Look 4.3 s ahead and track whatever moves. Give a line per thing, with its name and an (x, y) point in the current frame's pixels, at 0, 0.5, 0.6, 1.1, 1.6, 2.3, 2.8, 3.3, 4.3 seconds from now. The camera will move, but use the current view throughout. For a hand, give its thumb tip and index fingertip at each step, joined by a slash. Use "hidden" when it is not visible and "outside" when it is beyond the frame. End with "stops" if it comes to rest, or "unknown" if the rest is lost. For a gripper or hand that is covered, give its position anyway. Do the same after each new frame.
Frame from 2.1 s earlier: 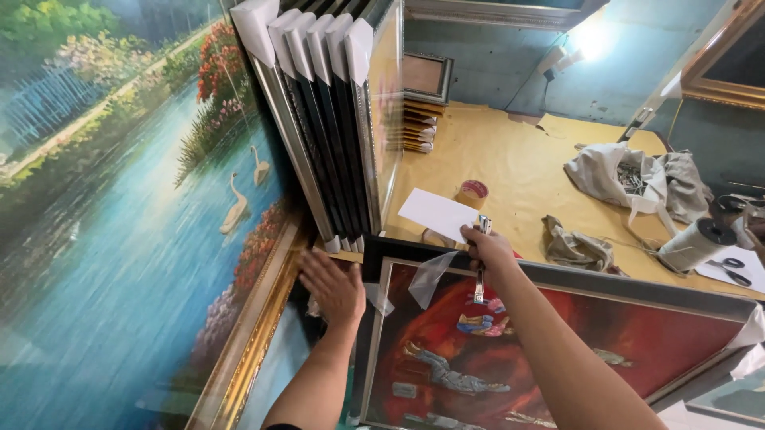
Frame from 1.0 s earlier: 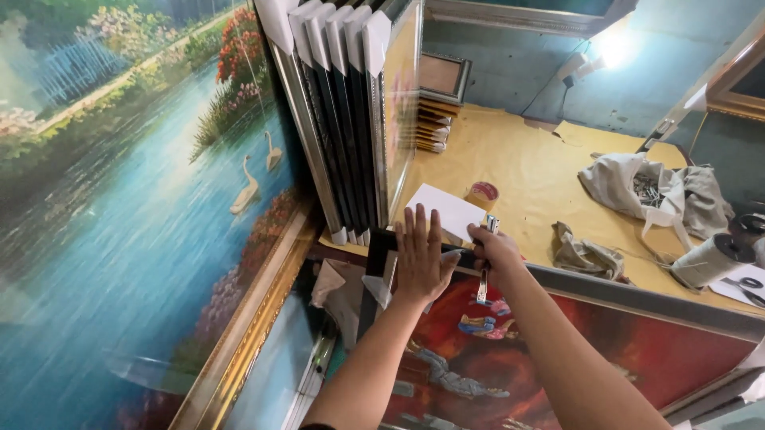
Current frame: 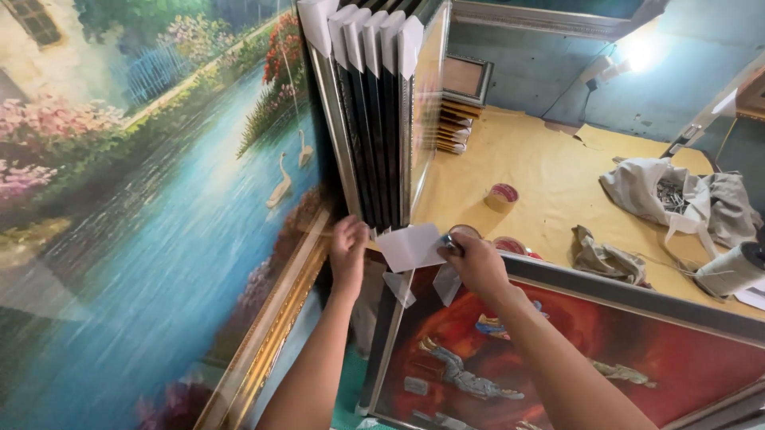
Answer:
red painting in a black frame: (544, 358) (544, 358) (544, 358) (544, 358) (535, 359) (549, 422) outside outside outside
white paper piece: (410, 247) (405, 239) (405, 237) (403, 236) (394, 242) (388, 326) (370, 428) outside outside
metal stapler: (452, 244) (442, 234) (443, 233) (428, 247) (442, 251) (434, 320) outside outside outside
left hand: (366, 223)/(354, 215) (405, 254)/(390, 228) (403, 251)/(394, 231) (398, 248)/(393, 232) (397, 250)/(389, 235) (380, 333)/(392, 306) (354, 425)/(369, 400) outside outside
right hand: (441, 251)/(447, 242) (427, 238)/(438, 236) (425, 240)/(441, 241) (421, 254)/(420, 235) (424, 255)/(413, 228) (389, 342)/(401, 308) outside/(385, 395) outside outside

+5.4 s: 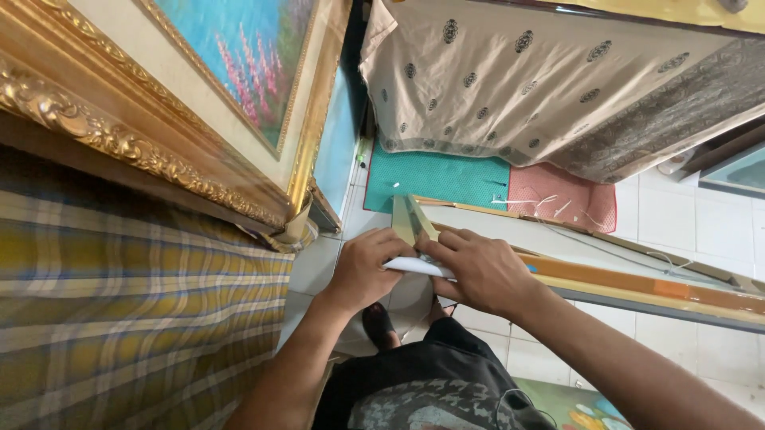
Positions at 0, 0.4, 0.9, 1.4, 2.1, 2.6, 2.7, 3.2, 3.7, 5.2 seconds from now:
red painting in a black frame: (580, 265) (587, 259) (621, 191) (609, 138) (605, 135) (609, 145) (609, 149) (616, 182) (544, 215) (489, 258)
white paper piece: (417, 266) (419, 252) (417, 143) (411, 84) (421, 80) (421, 89) (421, 92) (431, 155) (402, 209) (367, 262)
metal stapler: (463, 245) (465, 237) (454, 144) (459, 66) (454, 62) (449, 75) (449, 80) (459, 102) (423, 168) hidden
left hand: (411, 264)/(417, 257) (415, 252)/(416, 245) (428, 155)/(429, 138) (401, 93)/(392, 97) (414, 54)/(417, 63) (388, 71)/(402, 81) (388, 92)/(410, 81) (371, 138)/(405, 143) (352, 188)/(381, 198) (325, 244)/(333, 244)
right hand: (432, 279)/(422, 250) (434, 263)/(426, 240) (434, 153)/(432, 128) (433, 81)/(447, 67) (438, 74)/(451, 66) (436, 89)/(450, 79) (436, 94)/(450, 83) (447, 136)/(446, 94) (420, 232)/(412, 176) (381, 285)/(359, 241)

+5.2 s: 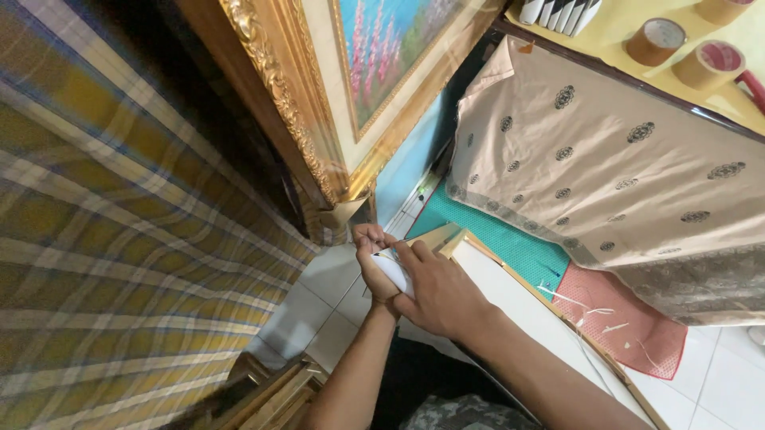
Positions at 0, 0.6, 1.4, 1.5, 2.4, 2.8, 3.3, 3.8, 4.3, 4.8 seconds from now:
red painting in a black frame: (526, 322) (521, 320) (518, 319) (519, 317) (528, 315) (528, 318) (527, 313) (617, 310) outside outside
white paper piece: (393, 272) (388, 272) (386, 270) (386, 270) (387, 269) (387, 270) (393, 262) (474, 180) (624, 34) outside
metal stapler: hidden hidden hidden hidden hidden hidden hidden (513, 187) (714, 72) outside
left hand: (360, 236)/(368, 240) (357, 241)/(366, 240) (355, 240)/(400, 241) (354, 241)/(397, 245) (357, 239)/(394, 216) (360, 239)/(392, 234) (363, 229)/(377, 213) (449, 138)/(465, 160) outside/(589, 7) outside
right hand: (399, 298)/(396, 245) (389, 301)/(397, 229) (386, 300)/(391, 251) (386, 298)/(389, 253) (388, 297)/(383, 233) (386, 294)/(379, 238) (395, 290)/(399, 212) (526, 225)/(538, 184) (738, 86)/(749, 65) outside

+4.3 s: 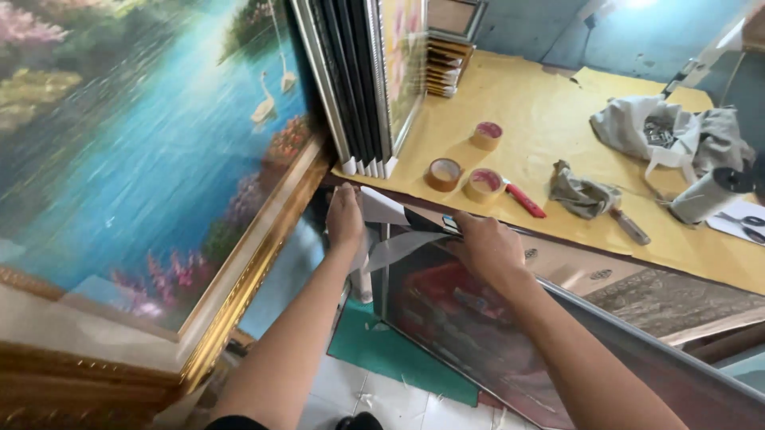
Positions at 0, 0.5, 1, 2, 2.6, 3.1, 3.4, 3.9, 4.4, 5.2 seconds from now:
red painting in a black frame: (526, 340) (538, 269) (549, 235) (580, 275) (549, 345) (575, 371) (671, 383) outside outside (694, 393)
white paper piece: (382, 208) (412, 161) (410, 155) (440, 171) (390, 245) (416, 285) (518, 317) hidden hidden hidden
metal stapler: (452, 223) (502, 174) (572, 183) (570, 192) stops
left hand: (346, 185)/(356, 191) (506, 153)/(496, 154) (575, 161)/(558, 155) (642, 251)/(633, 221) (736, 363)/(718, 322) (745, 398)/(739, 362) outside outside outside outside
right hand: (449, 247)/(456, 227) (475, 187)/(484, 183) (574, 179)/(578, 173) outside outside outside outside outside outside outside

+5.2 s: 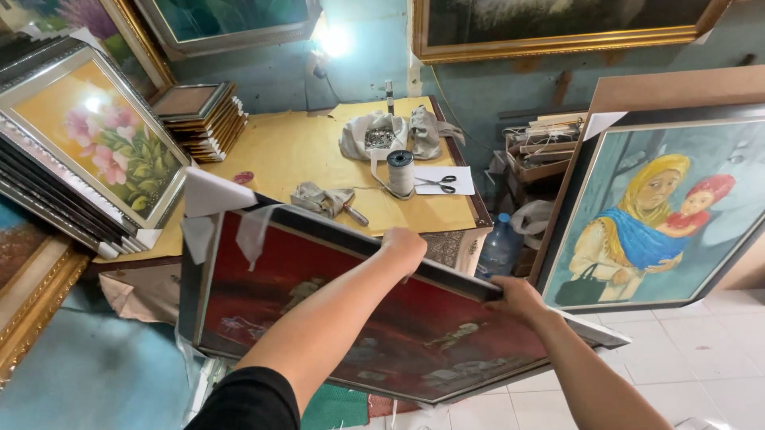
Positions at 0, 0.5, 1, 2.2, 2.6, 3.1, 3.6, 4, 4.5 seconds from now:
red painting in a black frame: (377, 322) (382, 320) (459, 299) (341, 298) (298, 311) (297, 313) (286, 297) (256, 293) (263, 294)
left hand: (405, 269)/(410, 259) (338, 271)/(347, 266) (340, 308)/(340, 284) (177, 212)/(176, 216) (69, 245)/(50, 262) (85, 256)/(79, 272) (155, 278)/(143, 286) (236, 252)/(244, 243) (368, 240)/(363, 229)
right hand: (484, 308)/(488, 290) (470, 282)/(464, 264) (436, 248)/(421, 232) (346, 231)/(357, 213) (295, 247)/(302, 228) (268, 236)/(272, 220) (253, 222)/(262, 201) (279, 213)/(299, 197) (405, 201)/(415, 201)

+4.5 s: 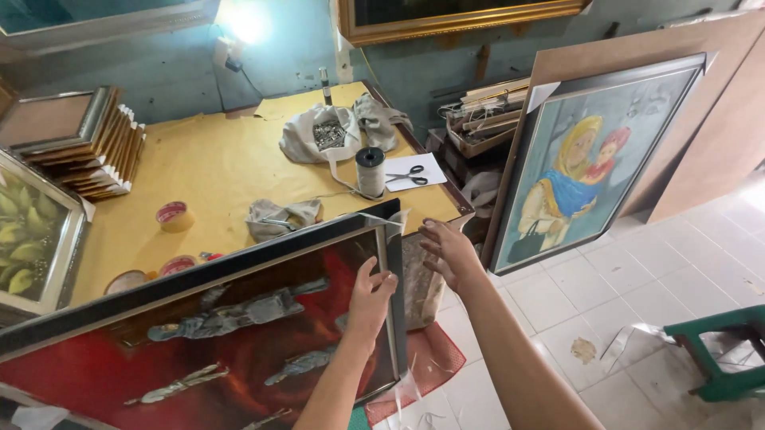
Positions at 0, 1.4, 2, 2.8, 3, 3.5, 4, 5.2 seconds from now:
white paper sheet: (414, 172) (415, 165) (450, 152) (453, 169) (451, 169) (446, 176) (434, 169) (415, 165)
left hand: (393, 275)/(375, 259) (467, 167)/(449, 173) (454, 150)/(436, 161) (462, 152)/(449, 161) (463, 152)/(451, 159) (459, 155)/(449, 162) (449, 146)/(434, 153) (438, 136)/(411, 151)
right hand: (425, 222)/(427, 217) (437, 149)/(438, 150) (467, 130)/(462, 128) (468, 155)/(452, 157) (463, 157)/(449, 157) (451, 149)/(443, 156) (446, 147)/(442, 157) (441, 175)/(446, 176)

